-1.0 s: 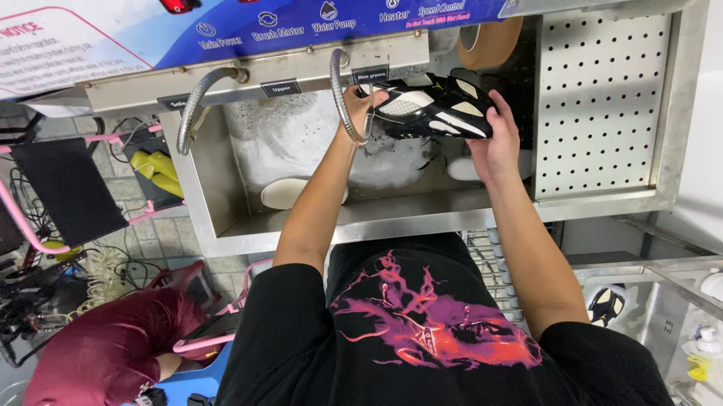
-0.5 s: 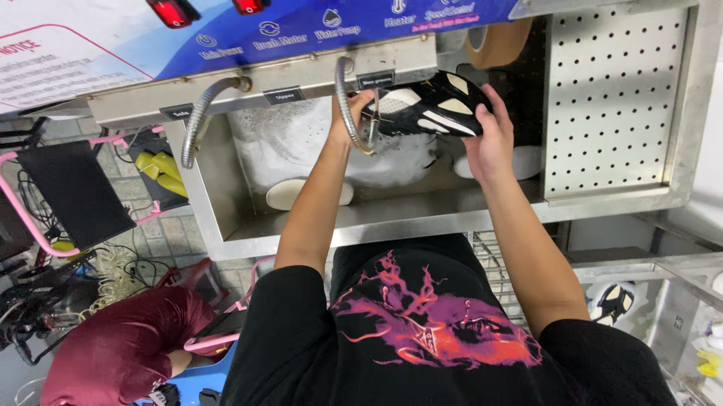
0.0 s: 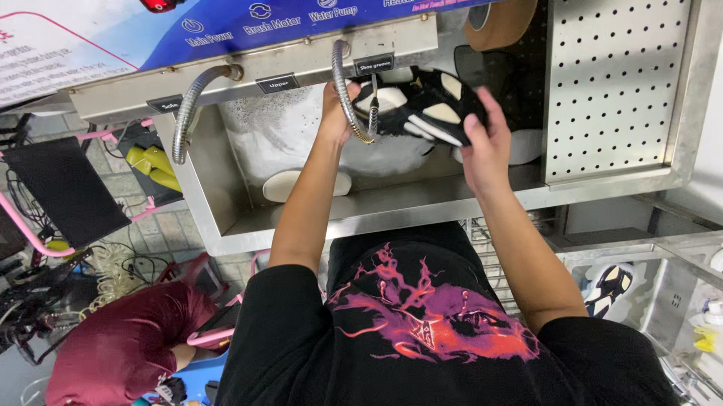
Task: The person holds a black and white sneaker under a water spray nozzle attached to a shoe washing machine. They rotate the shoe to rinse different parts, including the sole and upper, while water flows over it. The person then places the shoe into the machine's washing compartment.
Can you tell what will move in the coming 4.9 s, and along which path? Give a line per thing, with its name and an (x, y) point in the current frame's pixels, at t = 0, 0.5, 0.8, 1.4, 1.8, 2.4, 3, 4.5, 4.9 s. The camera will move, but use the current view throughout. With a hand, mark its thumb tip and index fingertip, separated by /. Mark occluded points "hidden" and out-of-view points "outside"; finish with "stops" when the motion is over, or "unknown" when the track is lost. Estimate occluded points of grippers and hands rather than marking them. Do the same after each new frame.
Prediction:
black and white sneaker: (423, 106) (382, 138) (369, 134) (348, 120) (322, 123) (327, 115) (364, 95) (385, 118) (381, 125)
left hand: (363, 78)/(358, 74) (351, 173)/(318, 112) (338, 171)/(299, 129) (330, 162)/(285, 132) (317, 160)/(267, 134) (317, 145)/(272, 116) (339, 102)/(310, 81) (386, 74)/(368, 62) (373, 85)/(352, 75)
right hand: (469, 121)/(477, 93) (450, 127)/(455, 108) (439, 97)/(433, 89) (411, 58)/(385, 54) (378, 55)/(354, 51) (398, 36)/(366, 32) (446, 21)/(417, 8) (408, 120)/(383, 136) (401, 132)/(378, 156)

